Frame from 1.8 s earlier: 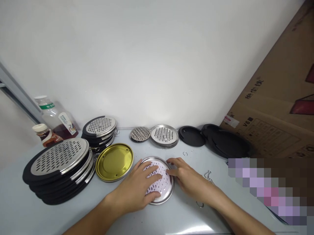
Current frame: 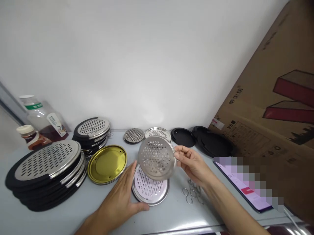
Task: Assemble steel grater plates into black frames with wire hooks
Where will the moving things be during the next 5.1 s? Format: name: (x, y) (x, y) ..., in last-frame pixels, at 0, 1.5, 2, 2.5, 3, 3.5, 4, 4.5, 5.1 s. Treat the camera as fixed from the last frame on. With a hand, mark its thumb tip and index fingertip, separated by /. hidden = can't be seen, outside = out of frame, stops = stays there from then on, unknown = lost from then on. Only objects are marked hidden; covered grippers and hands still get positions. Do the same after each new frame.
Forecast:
large perforated steel grater plate: (156, 158) (152, 179) (151, 179) (150, 180) stops
black round frame: (216, 144) (216, 144) (216, 144) (216, 144) (216, 144) (216, 144) (216, 144) (214, 142) (225, 127)
left hand: (142, 203)/(136, 162) (144, 211)/(140, 167) (141, 204)/(138, 169) (141, 207)/(136, 170) (142, 208)/(142, 173) (142, 202)/(146, 175) (138, 199)/(144, 175) (136, 200)/(143, 176) (140, 201)/(144, 174)
right hand: (174, 155)/(173, 153) (163, 207)/(158, 168) (161, 210)/(156, 167) (160, 209)/(154, 169) (162, 211)/(156, 169) unknown

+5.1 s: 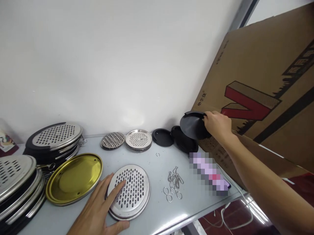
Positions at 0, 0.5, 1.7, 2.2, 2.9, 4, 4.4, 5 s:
silver metal base tray: (129, 195) (129, 192) (130, 189) (129, 187) hidden hidden hidden hidden
large perforated steel grater plate: (129, 190) (130, 187) (131, 184) (130, 184) hidden hidden hidden hidden
black round frame: (195, 125) (154, 170) (135, 183) (135, 183) (132, 181) (132, 188) stops
left hand: (120, 213)/(123, 181) (122, 219)/(121, 180) (127, 216)/(123, 174) (125, 211)/(120, 172) (115, 201)/(116, 170) (114, 198)/(121, 175) (131, 196)/(141, 184) (170, 195)/(172, 189)
right hand: (206, 117)/(206, 117) (163, 154)/(160, 153) (148, 201)/(138, 163) (144, 213)/(135, 174) (148, 172)/(143, 159) (177, 174)/(170, 174) (175, 174)/(169, 177) (177, 175)/(171, 174)

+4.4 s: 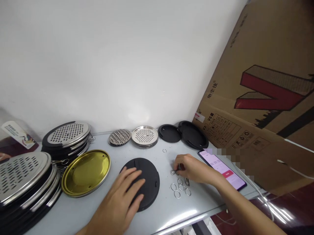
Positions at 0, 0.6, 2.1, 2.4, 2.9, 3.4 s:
wire hook with ring: (175, 172) (177, 170) (138, 171) stops
left hand: (138, 192)/(147, 180) (178, 192)/(179, 186) (137, 173)/(139, 167) stops
right hand: (182, 171)/(176, 174) (185, 172)/(179, 171) (137, 173)/(134, 175) (139, 172)/(134, 175) (141, 171)/(135, 176) (141, 171)/(142, 182)

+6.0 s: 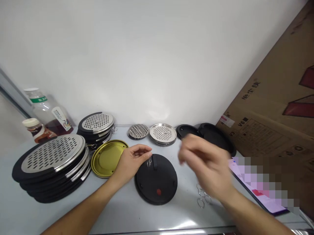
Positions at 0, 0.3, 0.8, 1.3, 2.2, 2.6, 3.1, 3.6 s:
wire hook with ring: (150, 161) (157, 151) (155, 155) (153, 154) (154, 155) (154, 155) (155, 155) (162, 157)
left hand: (152, 153)/(151, 150) (156, 150)/(156, 150) (151, 155)/(157, 154) (148, 155)/(155, 154) (148, 160)/(156, 156) (148, 161)/(156, 157) (151, 161)/(159, 157) (156, 172)/(159, 156)

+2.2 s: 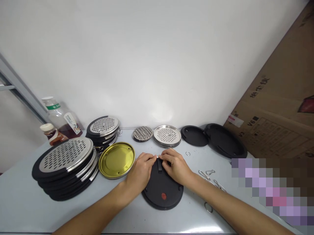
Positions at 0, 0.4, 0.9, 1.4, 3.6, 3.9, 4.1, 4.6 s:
black round frame: (162, 183) (162, 183) (162, 184) (164, 185) (95, 123) stops
wire hook with ring: (158, 157) (159, 157) (159, 157) (167, 159) (121, 122) stops
left hand: (153, 161)/(161, 158) (152, 162)/(161, 159) (155, 162)/(163, 159) (160, 173)/(164, 158) (90, 123)/(88, 124) unknown
right hand: (164, 159)/(158, 160) (164, 159)/(158, 162) (165, 159)/(161, 163) (172, 159)/(166, 160) (166, 167)/(164, 171) (167, 167)/(165, 172) (167, 167)/(164, 171) (168, 168)/(166, 167)

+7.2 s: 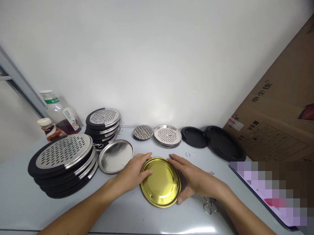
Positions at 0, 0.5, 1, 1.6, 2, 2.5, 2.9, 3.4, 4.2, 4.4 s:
small perforated steel disc: (143, 132) (143, 132) (143, 132) (144, 132) (144, 131) (157, 172) (160, 181) stops
left hand: (152, 172)/(153, 154) (152, 161)/(157, 159) (151, 161)/(157, 161) (150, 141)/(142, 127) (149, 139)/(141, 127) (151, 190)/(155, 152) (154, 202)/(161, 165) (150, 180)/(160, 163) (147, 172)/(156, 154) (150, 176)/(155, 164)
right hand: (179, 204)/(169, 159) (179, 207)/(168, 159) (180, 209)/(168, 159) (181, 210)/(168, 159) (180, 211)/(168, 159) (181, 210)/(167, 158) (179, 209)/(168, 158) (179, 208)/(167, 159) (181, 208)/(168, 159) (179, 204)/(167, 165)

